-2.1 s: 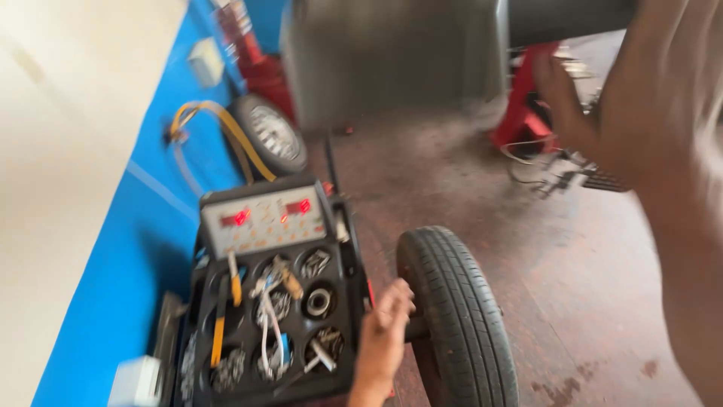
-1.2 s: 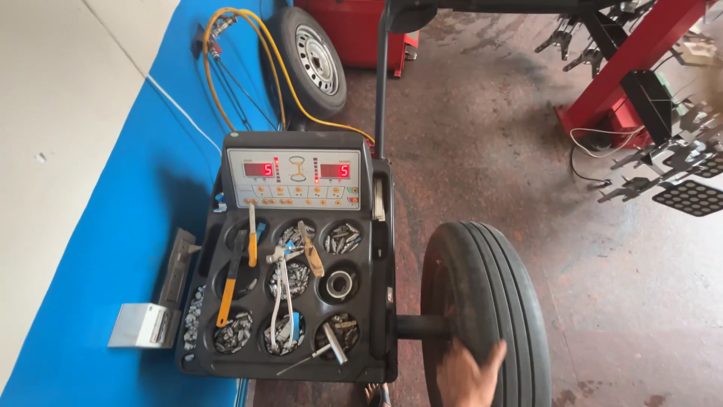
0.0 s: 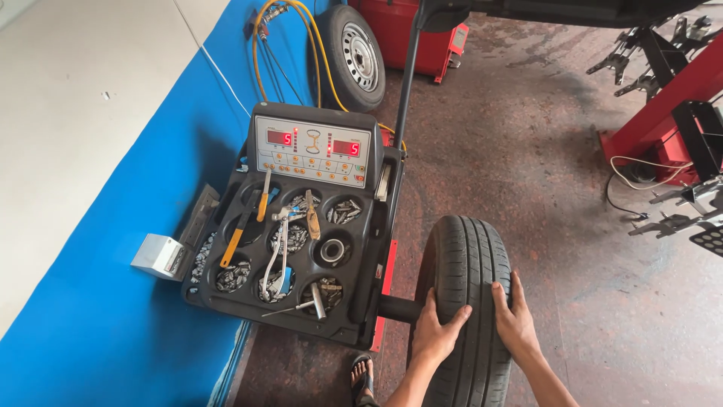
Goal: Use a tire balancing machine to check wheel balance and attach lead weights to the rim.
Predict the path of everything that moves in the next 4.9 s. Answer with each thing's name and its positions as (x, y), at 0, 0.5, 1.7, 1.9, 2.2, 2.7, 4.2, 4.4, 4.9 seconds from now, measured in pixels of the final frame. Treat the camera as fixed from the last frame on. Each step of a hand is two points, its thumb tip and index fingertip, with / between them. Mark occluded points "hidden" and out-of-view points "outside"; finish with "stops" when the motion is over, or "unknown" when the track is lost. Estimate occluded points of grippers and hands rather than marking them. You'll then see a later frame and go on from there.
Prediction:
black tire on dark steel rim: (465, 311) (460, 313) (451, 279) (451, 279) (451, 279) (451, 279) (464, 309) (467, 313) (479, 314)
silver wheel weight pliers: (278, 249) (278, 249) (298, 250) (355, 258) (488, 281) (541, 287) (456, 260) (454, 261) (466, 260)
small clip-on wheel weight: hidden hidden hidden hidden hidden hidden hidden (243, 248) (365, 275)
left hand: (471, 308)/(428, 288) (454, 303)/(420, 288) (323, 267)/(320, 262) (355, 275)/(353, 259) (235, 236)/(237, 230) (236, 233)/(242, 230) (226, 225)/(223, 223) (245, 251)/(246, 249) (360, 280)/(365, 271)
right hand: (496, 285)/(517, 271) (498, 284)/(516, 272) (397, 303)/(413, 274) (377, 316)/(383, 302) (500, 300)/(498, 294) (523, 287)/(531, 283) (477, 295)/(493, 288) (473, 295)/(491, 289) (474, 299)/(492, 294)

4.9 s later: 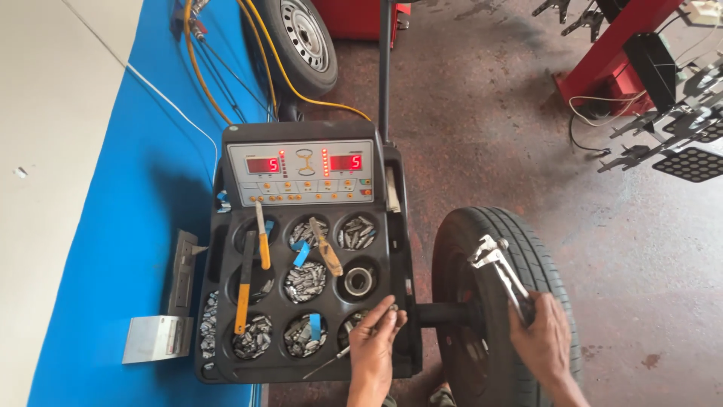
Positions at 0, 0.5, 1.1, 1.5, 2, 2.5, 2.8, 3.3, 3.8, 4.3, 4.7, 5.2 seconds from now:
silver wheel weight pliers: (505, 275) (451, 310) (451, 315) (451, 314) (463, 311) (479, 318) (484, 317) (505, 327) (526, 339) (605, 342) (610, 344) (556, 326)
small clip-on wheel weight: (394, 308) (437, 310) (445, 313) (449, 312) (461, 312) (480, 318) (485, 317) (512, 327) (541, 335) (552, 317) (529, 271) (488, 280)
left hand: (392, 315)/(392, 301) (432, 319)/(431, 306) (443, 317)/(444, 309) (447, 316)/(449, 309) (461, 318)/(468, 327) (480, 325)/(487, 331) (486, 325)/(492, 329) (514, 334)/(524, 332) (540, 345)/(547, 347) (549, 318)/(549, 316) (525, 264)/(525, 266) (490, 279)/(486, 279)
right hand: (511, 308)/(528, 299) (450, 359)/(456, 348) (456, 358)/(456, 346) (456, 359)/(457, 349) (473, 378)/(461, 342) (466, 373)/(454, 383) (467, 372)/(458, 381) (492, 387)/(469, 380) (532, 401)/(494, 373) (599, 388)/(566, 355) (605, 369)/(588, 351) (558, 361)/(560, 349)

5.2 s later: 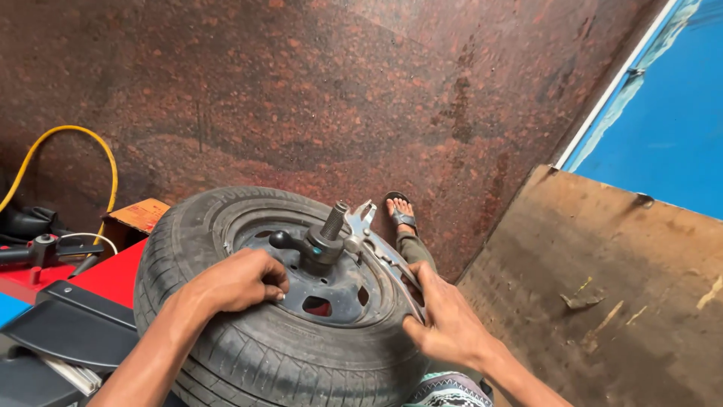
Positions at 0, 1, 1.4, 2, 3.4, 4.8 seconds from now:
black tire on dark steel rim: (282, 300) (282, 300) (282, 300) (282, 300) (318, 357) (283, 403)
silver wheel weight pliers: (384, 254) (348, 268) (341, 301) (344, 299) (338, 289) (206, 386)
small clip-on wheel weight: (281, 296) (288, 302) (291, 304) (297, 310) hidden hidden
left hand: (280, 297)/(282, 290) (283, 299)/(287, 287) (280, 295)/(282, 281) (257, 280)/(264, 268) outside outside
right hand: (408, 319)/(408, 279) (364, 310)/(353, 272) (363, 321)/(347, 285) (362, 320)/(348, 274) (389, 372)/(367, 304) (261, 405)/(249, 405)

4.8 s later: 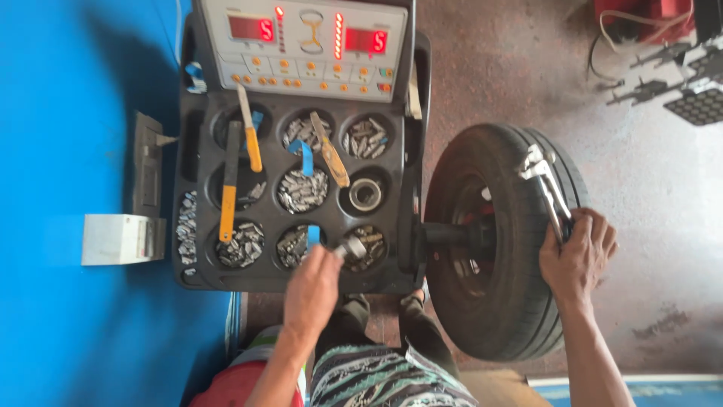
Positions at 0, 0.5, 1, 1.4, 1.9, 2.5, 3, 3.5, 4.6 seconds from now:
silver wheel weight pliers: (548, 190) (546, 187) (543, 179) (540, 177) (540, 173) (537, 174) (537, 172) (535, 169) (533, 175)
metal T-handle tool: (348, 249) (292, 185) (289, 197) stops
left hand: (341, 263)/(335, 265) (287, 198)/(278, 199) (306, 239)/(304, 234) (347, 285)/(343, 259) (342, 272)/(336, 258) (349, 272)/(337, 255) (363, 273)/(357, 257) (345, 282)/(358, 260) (348, 271)/(367, 255)
right hand: (552, 228)/(570, 221) (549, 224)/(566, 219) (547, 220)/(564, 216) (546, 219)/(562, 213) (547, 217)/(564, 212) (546, 217)/(563, 208) (546, 216)/(564, 207) (545, 216)/(560, 206) (546, 216)/(559, 215)

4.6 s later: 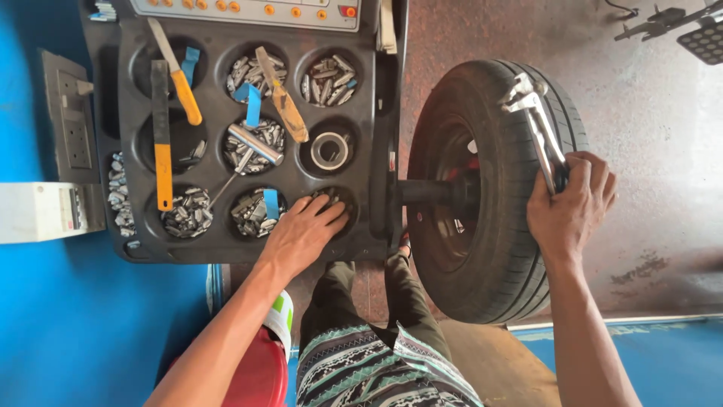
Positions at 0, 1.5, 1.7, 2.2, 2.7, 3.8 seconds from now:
black tire on dark steel rim: (497, 192) (498, 183) (497, 187) (496, 190) (496, 187) (506, 209)
silver wheel weight pliers: (538, 127) (544, 129) (544, 132) (542, 135) (540, 132) (547, 149)
left hand: (322, 231)/(344, 213) (314, 228)/(322, 209) (337, 228)/(350, 211) (342, 220)/(348, 210) (328, 220)/(327, 205) (357, 208)/(352, 204)
right hand: (546, 175)/(561, 174) (551, 178)/(565, 176) (551, 178)/(564, 177) (548, 179)/(565, 176) (548, 178)/(563, 176) (556, 192)/(578, 179)

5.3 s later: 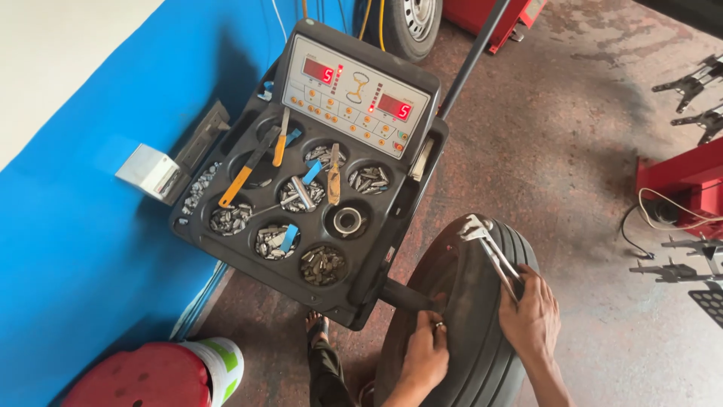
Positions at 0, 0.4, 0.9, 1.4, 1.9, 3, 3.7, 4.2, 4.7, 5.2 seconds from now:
black tire on dark steel rim: (458, 317) (457, 320) (458, 321) (458, 321) (463, 322) (466, 302) stops
silver wheel weight pliers: (494, 254) (506, 260) (505, 257) (501, 273) (506, 268) (427, 285) (431, 280) (434, 283) (431, 286) (442, 289)
small clip-on wheel weight: (439, 324) (439, 317) (437, 321) (435, 317) (436, 316) (422, 281) (426, 277) (429, 279) (428, 285) (438, 287)
left hand: (440, 324)/(438, 320) (444, 318)/(439, 315) (440, 323)/(438, 318) (436, 318)/(433, 311) (437, 316)/(434, 309) (420, 287)/(418, 279) (425, 284)/(425, 275) (431, 285)/(427, 272) (429, 289)/(438, 294) (432, 288)/(444, 296)
right hand: (507, 282)/(521, 276) (515, 292)/(532, 281) (516, 288)/(534, 273) (511, 302)/(525, 298) (514, 298)/(528, 293) (435, 329)/(437, 325) (440, 323)/(437, 316) (444, 330)/(437, 326) (443, 334)/(431, 324) (432, 337)/(420, 348)

